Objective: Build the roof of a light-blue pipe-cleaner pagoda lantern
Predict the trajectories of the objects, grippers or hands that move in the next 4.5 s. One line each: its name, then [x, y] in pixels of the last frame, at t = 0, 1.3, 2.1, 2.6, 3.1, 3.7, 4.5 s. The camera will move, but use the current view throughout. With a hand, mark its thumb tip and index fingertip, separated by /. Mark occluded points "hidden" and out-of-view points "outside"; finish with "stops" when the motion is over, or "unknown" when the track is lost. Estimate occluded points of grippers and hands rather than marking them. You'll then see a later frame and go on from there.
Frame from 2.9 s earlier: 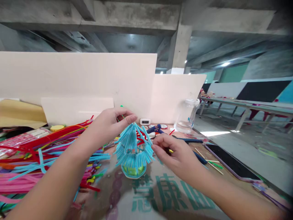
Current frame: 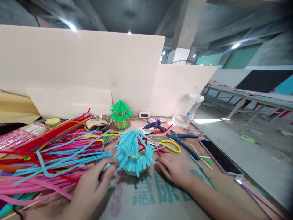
light-blue pipe-cleaner pagoda lantern: [134, 153] [137, 154] [129, 157] [127, 167] stops
short light-blue pipe-cleaner piece: [106, 167] hidden [112, 152] [100, 147] [121, 150] [127, 158] [128, 156]
pink thread snips: [157, 148] [153, 158] [155, 169] stops
left hand: [114, 166]/[115, 164] [141, 158]/[125, 133] [117, 153]/[121, 133] [110, 142]/[114, 136] [125, 154]/[125, 151] [125, 156]/[124, 148] [128, 154]/[126, 146]
right hand: [159, 163]/[158, 164] [153, 160]/[152, 157] [166, 152]/[163, 148] [165, 151]/[163, 148] [164, 148]/[159, 145] [128, 171]/[129, 176] [128, 163]/[131, 165]

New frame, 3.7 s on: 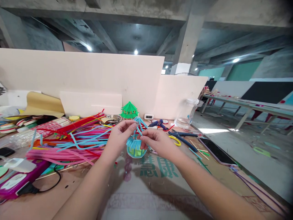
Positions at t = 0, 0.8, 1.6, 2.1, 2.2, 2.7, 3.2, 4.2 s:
light-blue pipe-cleaner pagoda lantern: [136, 138] [136, 138] [140, 136] [140, 136] [140, 137] [136, 140] [132, 144] [147, 134]
short light-blue pipe-cleaner piece: [139, 130] [139, 130] [149, 134] [149, 131] [157, 126] hidden hidden hidden
dark-blue hot glue gun: [157, 123] [157, 123] [157, 123] [157, 123] [157, 123] [157, 123] [155, 124] [173, 116]
left hand: [139, 124]/[137, 125] [140, 125]/[137, 125] [137, 114]/[134, 113] [141, 115]/[138, 114] [141, 117]/[139, 118] [134, 119]/[132, 119] [133, 124]/[131, 123] [149, 116]/[148, 117]
right hand: [140, 138]/[139, 143] [139, 136]/[140, 139] [146, 133]/[148, 137] [149, 130]/[150, 133] [155, 126]/[156, 129] [158, 132]/[159, 134] [158, 124]/[160, 122] [167, 121]/[166, 123]

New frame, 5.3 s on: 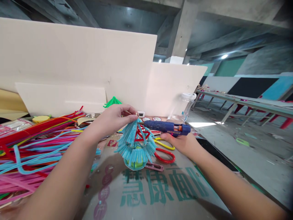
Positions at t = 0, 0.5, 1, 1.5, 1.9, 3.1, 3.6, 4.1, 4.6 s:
right hand: [157, 133]/[155, 126] [157, 134]/[156, 128] [157, 134]/[157, 130] [155, 136]/[157, 134] [156, 140]/[159, 136] [155, 143]/[159, 138] [154, 148]/[156, 136] [153, 150]/[157, 141] [153, 150]/[156, 141]

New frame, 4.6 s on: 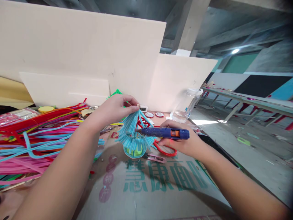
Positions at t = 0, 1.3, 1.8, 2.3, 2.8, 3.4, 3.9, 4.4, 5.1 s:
dark-blue hot glue gun: [164, 133] [164, 131] [165, 130] [165, 133] [164, 137] [165, 133] [166, 131] [167, 130] [168, 128]
right hand: [157, 142]/[160, 134] [159, 143]/[159, 131] [159, 140]/[159, 129] [158, 144]/[158, 130] [157, 148]/[156, 133] [158, 143]/[159, 129] [158, 142]/[159, 128] [158, 138]/[161, 127] [162, 138]/[163, 126]

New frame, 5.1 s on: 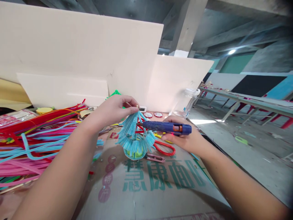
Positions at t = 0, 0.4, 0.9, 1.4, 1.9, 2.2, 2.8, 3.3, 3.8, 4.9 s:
light-blue pipe-cleaner pagoda lantern: [136, 136] [135, 136] [135, 136] [134, 136] [134, 136] [133, 134] [131, 132] [132, 132] [133, 135] [133, 135]
dark-blue hot glue gun: [166, 127] [167, 126] [166, 126] [165, 127] [163, 133] [162, 136] [160, 134] [161, 130] [165, 126] [163, 128]
left hand: [138, 109]/[138, 111] [138, 109]/[137, 110] [138, 109]/[137, 110] [138, 109]/[137, 110] [138, 109]/[137, 110] [136, 107]/[135, 109] [133, 106]/[132, 108] [134, 107]/[133, 108] [136, 109]/[135, 110] [136, 108]/[135, 110]
right hand: [160, 137]/[161, 126] [159, 135]/[162, 127] [159, 135]/[161, 122] [157, 135]/[160, 123] [158, 144]/[158, 131] [159, 148]/[158, 136] [157, 145]/[156, 132] [156, 140]/[158, 127] [158, 137]/[159, 123] [155, 136]/[156, 123]

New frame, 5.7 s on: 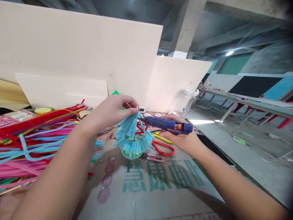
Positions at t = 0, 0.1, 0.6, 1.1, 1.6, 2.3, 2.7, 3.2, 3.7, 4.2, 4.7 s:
light-blue pipe-cleaner pagoda lantern: [134, 136] [134, 136] [125, 131] [122, 132] [120, 132] [126, 132] [130, 134] [131, 133] stops
short light-blue pipe-cleaner piece: hidden hidden [147, 144] [147, 144] [147, 144] [153, 119] [141, 122] [142, 124] [142, 125] [140, 124] [139, 125]
dark-blue hot glue gun: [167, 125] [167, 124] [172, 113] [150, 113] [152, 116] stops
left hand: [137, 109]/[137, 111] [137, 110]/[137, 112] [127, 105]/[124, 107] [126, 105]/[122, 107] [125, 105]/[122, 107] [130, 105]/[128, 108] [135, 107]/[132, 110] [137, 107]/[134, 110] stops
right hand: [157, 133]/[158, 119] [157, 132]/[159, 119] [164, 119]/[165, 119] [150, 116]/[150, 114] [158, 120]/[160, 117] [154, 127]/[153, 129] [145, 133]/[147, 135] [145, 136]/[148, 139] [143, 137]/[146, 140] [140, 136]/[142, 139] [140, 134]/[141, 137]

